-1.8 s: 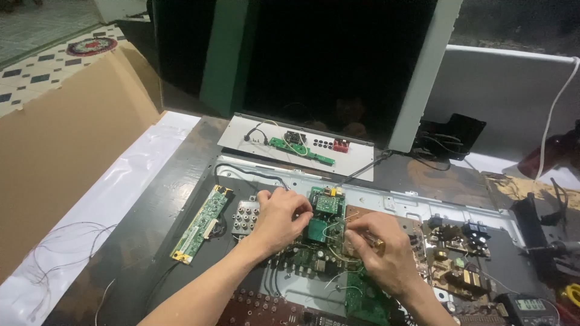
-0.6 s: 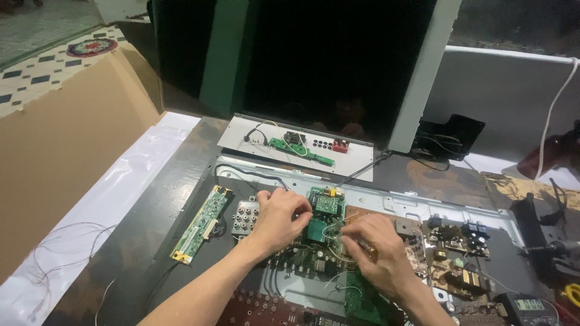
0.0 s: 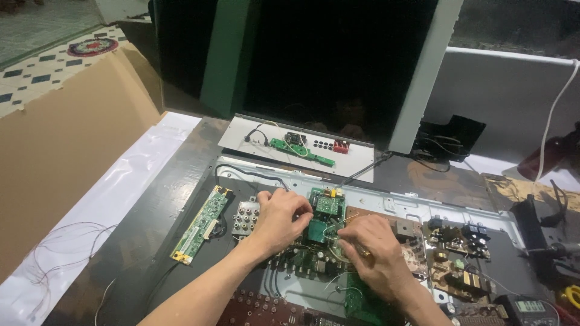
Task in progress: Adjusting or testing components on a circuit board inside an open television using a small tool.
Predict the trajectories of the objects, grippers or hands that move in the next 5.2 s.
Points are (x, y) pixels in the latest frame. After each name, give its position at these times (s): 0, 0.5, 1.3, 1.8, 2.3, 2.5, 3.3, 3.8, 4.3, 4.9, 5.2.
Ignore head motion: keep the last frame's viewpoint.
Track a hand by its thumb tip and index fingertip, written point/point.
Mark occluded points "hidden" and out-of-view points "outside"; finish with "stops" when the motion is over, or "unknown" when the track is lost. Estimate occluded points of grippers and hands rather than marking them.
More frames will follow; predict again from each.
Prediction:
small amber-handled screwdriver: (353, 243) (358, 241) (357, 240) (357, 241) (358, 240) (360, 239) (359, 241) (355, 244) (356, 241) (358, 239) (362, 235)
right hand: (340, 245)/(338, 238) (343, 242)/(341, 237) (344, 243)/(342, 237) (344, 243)/(341, 240) (344, 243)/(342, 240) (348, 239)/(347, 239) (347, 242)/(345, 238) (346, 247)/(344, 242) (343, 245)/(343, 238) (346, 239)/(343, 234) (351, 235)/(348, 230)

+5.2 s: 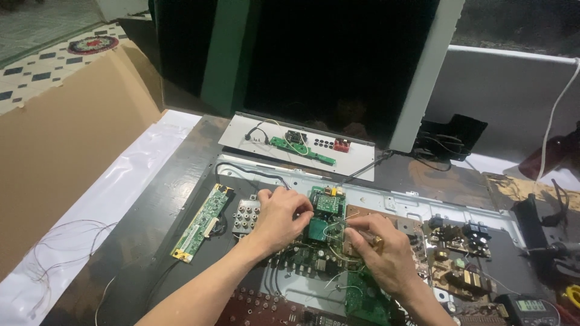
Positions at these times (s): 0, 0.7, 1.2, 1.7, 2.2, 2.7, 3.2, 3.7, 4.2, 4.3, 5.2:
left hand: (313, 213)/(312, 216) (313, 212)/(311, 216) (313, 213)/(312, 216) (313, 212)/(311, 216) (313, 213)/(312, 216) (312, 213)/(311, 214) (317, 218)/(333, 207) stops

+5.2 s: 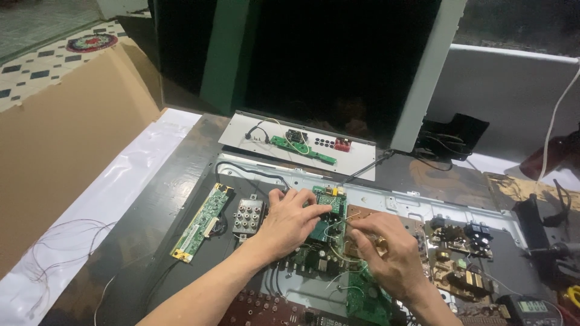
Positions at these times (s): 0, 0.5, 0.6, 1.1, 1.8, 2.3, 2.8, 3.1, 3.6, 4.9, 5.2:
small amber-handled screwdriver: (366, 234) (367, 231) (366, 230) (365, 234) (353, 247) (362, 245) (363, 239) (366, 236) (366, 231) (362, 238) (363, 238)
right hand: (354, 236)/(352, 229) (358, 234)/(357, 225) (356, 234)/(354, 227) (354, 236)/(351, 230) (349, 258)/(344, 250) (348, 247)/(346, 238) (353, 243)/(346, 236) (355, 238)/(350, 230) (358, 237)/(350, 225) (349, 239)/(345, 229) (351, 239)/(347, 231)

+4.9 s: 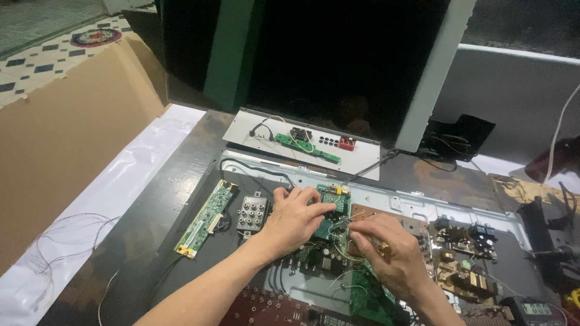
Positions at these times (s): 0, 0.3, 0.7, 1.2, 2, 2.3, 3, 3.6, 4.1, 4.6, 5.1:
small amber-handled screwdriver: (367, 237) (368, 237) (368, 237) (366, 236) (364, 240) (355, 246) (346, 258) (353, 259) (359, 259) (372, 237) (381, 229)
left hand: (322, 217)/(335, 207) (322, 217)/(335, 207) (322, 217)/(334, 207) (322, 218)/(335, 206) (323, 218)/(335, 207) (323, 219)/(335, 206) (320, 216)/(332, 204) (324, 218)/(320, 221) stops
right hand: (354, 238)/(349, 228) (355, 238)/(351, 230) (356, 238)/(352, 229) (355, 239)/(349, 227) (351, 242)/(347, 232) (343, 250)/(340, 239) (329, 266)/(332, 246) (334, 266)/(334, 252) (338, 261)/(336, 252) (357, 236)/(347, 228) (372, 224)/(369, 226)

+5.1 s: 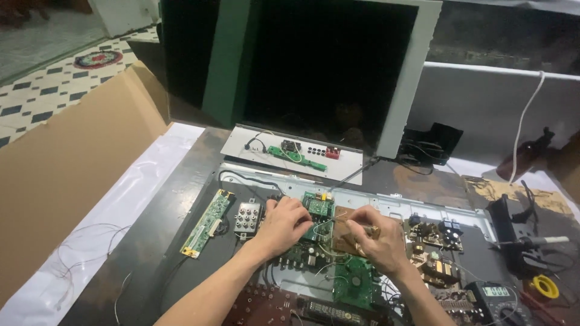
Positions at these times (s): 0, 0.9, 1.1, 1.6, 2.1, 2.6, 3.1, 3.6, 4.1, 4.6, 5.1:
small amber-handled screwdriver: (358, 226) (362, 226) (356, 229) (348, 236) (349, 235) (343, 240) (342, 243) (344, 237) (349, 239) (353, 239) (347, 243)
right hand: (350, 222)/(349, 224) (354, 220)/(353, 228) (348, 224)/(346, 228) (338, 234)/(335, 235) (338, 233)/(337, 236) (332, 238)/(331, 238) (332, 241)/(329, 239) (333, 238)/(331, 229) (337, 238)/(336, 238) (342, 235)/(341, 238) (336, 240)/(338, 242)

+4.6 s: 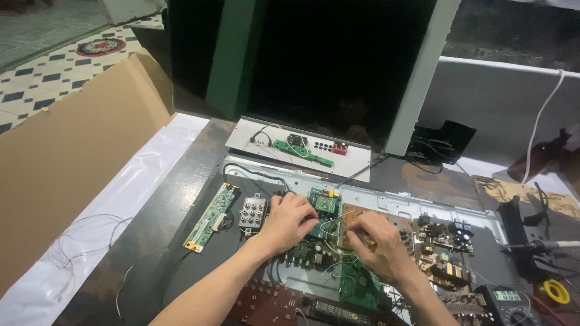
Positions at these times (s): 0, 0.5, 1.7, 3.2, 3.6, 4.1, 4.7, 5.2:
small amber-handled screwdriver: (361, 237) (354, 242) (353, 244) (344, 249) (356, 242) (362, 236) stops
right hand: (349, 233)/(348, 237) (343, 239)/(345, 240) (343, 239)/(345, 244) (340, 243)/(343, 246) (343, 239)/(343, 243) (348, 237)/(346, 237) stops

